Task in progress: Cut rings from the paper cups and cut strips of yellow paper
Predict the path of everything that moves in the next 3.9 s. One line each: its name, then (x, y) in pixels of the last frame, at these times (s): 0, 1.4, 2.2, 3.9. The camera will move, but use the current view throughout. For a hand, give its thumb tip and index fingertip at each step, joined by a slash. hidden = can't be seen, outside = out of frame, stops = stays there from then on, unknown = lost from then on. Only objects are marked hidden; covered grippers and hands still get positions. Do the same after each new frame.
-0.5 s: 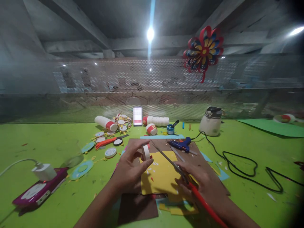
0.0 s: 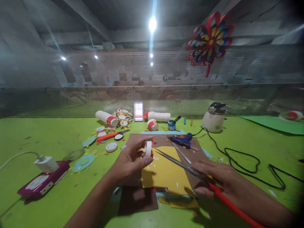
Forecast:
large scissors with red and yellow handles: (204, 179) (200, 190) (199, 192) (193, 199)
left hand: (151, 159)/(154, 139) (152, 161)/(156, 142) (152, 163)/(157, 142) (151, 163)/(158, 145)
right hand: (196, 192)/(182, 169) (191, 197)/(187, 191) (193, 203)/(181, 186) (188, 213)/(179, 194)

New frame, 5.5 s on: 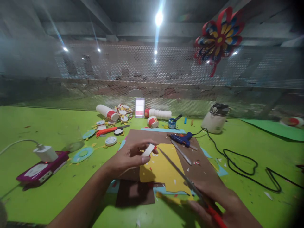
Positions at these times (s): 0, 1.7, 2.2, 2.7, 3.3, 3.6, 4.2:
large scissors with red and yellow handles: (197, 193) hidden (192, 158) (192, 158) (187, 160) (189, 159) (187, 157)
cut-off red and white paper cup base: (149, 151) (148, 146) (146, 142) (156, 148) (164, 162) (160, 159) (164, 156)
left hand: (150, 160)/(157, 145) (148, 150)/(152, 135) (140, 136)/(150, 134) (155, 160)/(157, 138) (166, 172)/(166, 145) (162, 170)/(164, 150) (164, 169)/(167, 144)

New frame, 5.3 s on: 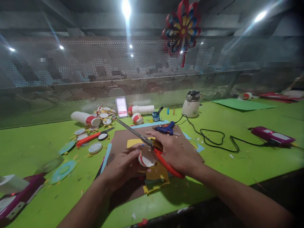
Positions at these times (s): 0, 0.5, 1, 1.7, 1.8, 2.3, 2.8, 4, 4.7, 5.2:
large scissors with red and yellow handles: (154, 149) (165, 148) (170, 162) (168, 164) (168, 166) (166, 167) stops
cut-off red and white paper cup base: (147, 158) (129, 140) (128, 139) (130, 141) stops
left hand: (143, 149)/(150, 147) (125, 139)/(131, 130) (126, 142)/(129, 129) (129, 145)/(133, 132) (128, 145)/(133, 133) (128, 146)/(133, 134) stops
right hand: (154, 147)/(143, 134) (155, 152)/(154, 150) (164, 173)/(163, 171) (161, 176)/(160, 172) (160, 176)/(159, 172) (160, 177)/(158, 174) (162, 179)/(159, 175) (160, 178)/(158, 177) (161, 177)/(161, 179) (160, 178)/(158, 178)

